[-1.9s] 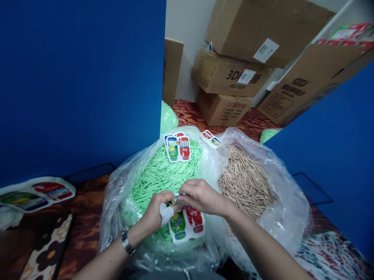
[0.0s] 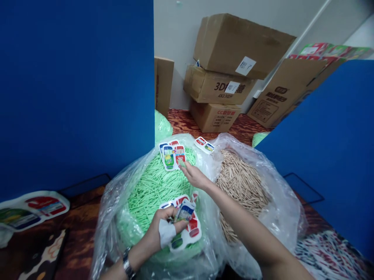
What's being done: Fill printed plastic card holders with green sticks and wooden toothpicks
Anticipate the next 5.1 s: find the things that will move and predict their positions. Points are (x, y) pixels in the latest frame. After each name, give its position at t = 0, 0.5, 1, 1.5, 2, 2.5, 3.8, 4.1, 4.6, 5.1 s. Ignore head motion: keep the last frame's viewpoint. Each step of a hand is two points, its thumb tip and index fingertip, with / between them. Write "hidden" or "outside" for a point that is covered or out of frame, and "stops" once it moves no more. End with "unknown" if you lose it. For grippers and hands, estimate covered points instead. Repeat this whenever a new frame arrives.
printed soda-can pouch: (186, 211) (188, 220) (188, 220) (188, 218) (184, 210) (183, 200) (184, 190) (177, 194) (176, 160) (176, 159)
printed soda-can pouch: (185, 233) (185, 233) (185, 233) (185, 233) (185, 233) (185, 233) (185, 233) (185, 233) (185, 233) (183, 218)
bunch of green sticks: (182, 164) (170, 182) (175, 175) (176, 174) (192, 173) (213, 177) (180, 190) (174, 193) hidden hidden
left hand: (185, 222)/(176, 227) (189, 234)/(182, 239) (190, 232)/(181, 236) (188, 232)/(178, 236) (184, 221)/(174, 225) (183, 209)/(178, 214) (174, 199)/(172, 196) (177, 197)/(172, 188) (182, 161)/(179, 159) (176, 171)/(174, 164)
right hand: (180, 169)/(181, 171) (171, 186)/(171, 185) (181, 178)/(178, 178) (180, 177)/(178, 179) (189, 163)/(188, 168) (210, 177)/(200, 180) (193, 181)/(190, 179) (190, 182)/(191, 182) (184, 206)/(181, 189) (183, 195)/(185, 195)

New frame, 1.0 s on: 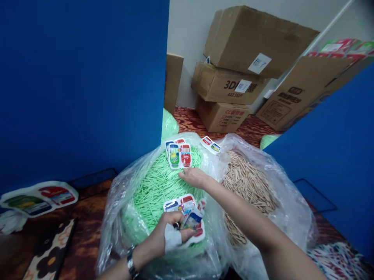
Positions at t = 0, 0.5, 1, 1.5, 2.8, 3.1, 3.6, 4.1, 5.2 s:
printed soda-can pouch: (192, 219) (192, 218) (188, 209) (187, 198) (189, 189) (182, 193) (181, 158) stops
printed soda-can pouch: (190, 228) (190, 228) (190, 228) (190, 228) (190, 228) (190, 228) (190, 228) (190, 217) (220, 207)
bunch of green sticks: (180, 173) (181, 172) (199, 173) (223, 179) (186, 189) (180, 192) hidden hidden hidden
left hand: (195, 231)/(186, 235) (193, 231)/(183, 234) (190, 221)/(179, 224) (188, 208)/(184, 213) (180, 198)/(178, 195) (183, 196)/(178, 186) (189, 160)/(186, 158) (182, 169)/(180, 162) (198, 217)/(196, 212)
right hand: (186, 177)/(183, 177) (185, 176)/(183, 178) (196, 163)/(194, 167) (221, 178)/(209, 181) (200, 181)/(197, 179) (197, 182)/(197, 182) (189, 205)/(186, 188) (188, 194)/(189, 195) (213, 208)/(205, 203)

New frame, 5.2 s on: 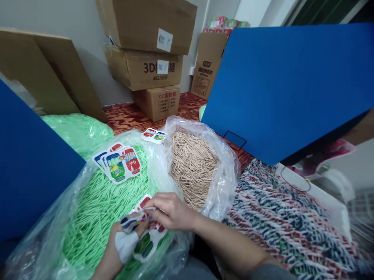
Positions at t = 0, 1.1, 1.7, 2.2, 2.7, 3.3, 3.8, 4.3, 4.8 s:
printed soda-can pouch: (138, 219) (149, 212) (159, 206) (158, 208) (153, 212) (157, 211) (168, 206) (178, 202) (187, 200)
bunch of tan toothpicks: hidden hidden hidden hidden hidden (191, 182) (194, 174) (204, 165) (207, 171)
left hand: (149, 223)/(148, 218) (160, 221)/(160, 213) (166, 216)/(164, 203) (165, 218)/(164, 212) (162, 221)/(162, 213) (168, 218)/(168, 216) unknown
right hand: (150, 211)/(143, 210) (172, 186)/(172, 172) (184, 187)/(182, 185) (182, 196)/(183, 190) (185, 188)/(184, 189) (189, 180)/(187, 183) (193, 172)/(192, 174) (205, 164)/(199, 163) (207, 171)/(199, 170)

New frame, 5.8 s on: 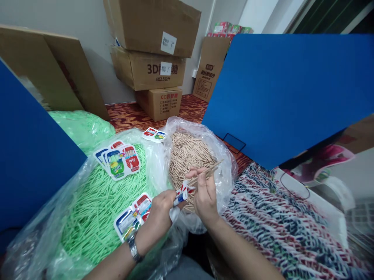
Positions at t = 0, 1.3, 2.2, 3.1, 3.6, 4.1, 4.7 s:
printed soda-can pouch: (183, 194) (158, 196) (67, 212) (71, 213) (81, 214) (90, 212) (98, 211)
bunch of green sticks: hidden hidden hidden (114, 182) (123, 178) (119, 176) (120, 170)
left hand: (181, 201)/(179, 207) (161, 195)/(159, 199) (75, 223)/(61, 240) (77, 220)/(67, 237) (88, 222)/(78, 237) (95, 224)/(87, 236) (99, 226)/(93, 237)
right hand: (203, 175)/(195, 174) (173, 182)/(170, 171) (126, 194)/(125, 194) (112, 186)/(111, 187) (116, 171)/(120, 172) (115, 180)/(119, 183) (112, 173)/(116, 175)

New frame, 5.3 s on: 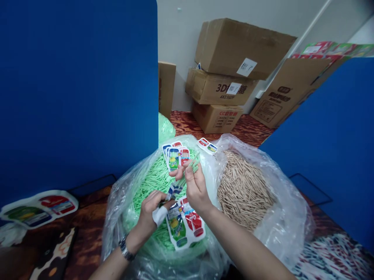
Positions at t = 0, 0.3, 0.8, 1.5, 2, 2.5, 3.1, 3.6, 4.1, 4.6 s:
printed soda-can pouch: (174, 191) (173, 191) (177, 185) (174, 184) (179, 160) stops
printed soda-can pouch: (185, 223) (185, 223) (185, 223) (185, 223) (185, 223) (187, 219) (179, 208) (187, 213) (188, 210) (191, 209)
bunch of green sticks: (188, 172) (182, 179) (169, 185) hidden hidden hidden hidden hidden hidden hidden
left hand: (171, 201)/(168, 206) (172, 200)/(170, 204) (169, 195)/(168, 194) (171, 185)/(170, 182) (170, 190)/(169, 181) (179, 205)/(180, 201) (188, 217)/(177, 189) (199, 226)/(196, 224) (201, 222)/(196, 219) unknown
right hand: (189, 167)/(183, 170) (180, 177)/(173, 175) (187, 175)/(185, 173) (185, 177)/(185, 176) (187, 157)/(189, 150) (186, 198)/(188, 196) (187, 196)/(187, 202) (204, 212)/(200, 214) (239, 222)/(238, 221) (222, 221)/(230, 216)

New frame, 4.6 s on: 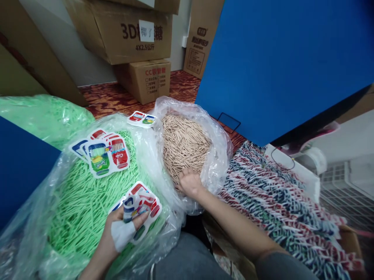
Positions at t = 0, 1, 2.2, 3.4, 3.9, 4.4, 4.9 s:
printed soda-can pouch: (133, 207) (135, 204) (146, 185) (128, 199) (116, 212) (118, 225) (122, 229)
bunch of tan toothpicks: hidden (182, 176) (178, 157) hidden hidden hidden hidden
right hand: (176, 186)/(182, 178) (184, 177)/(187, 179) (176, 155)/(173, 156) (136, 187)/(121, 174) (131, 207)/(124, 189) (115, 211)/(107, 213) (108, 196)/(113, 195)

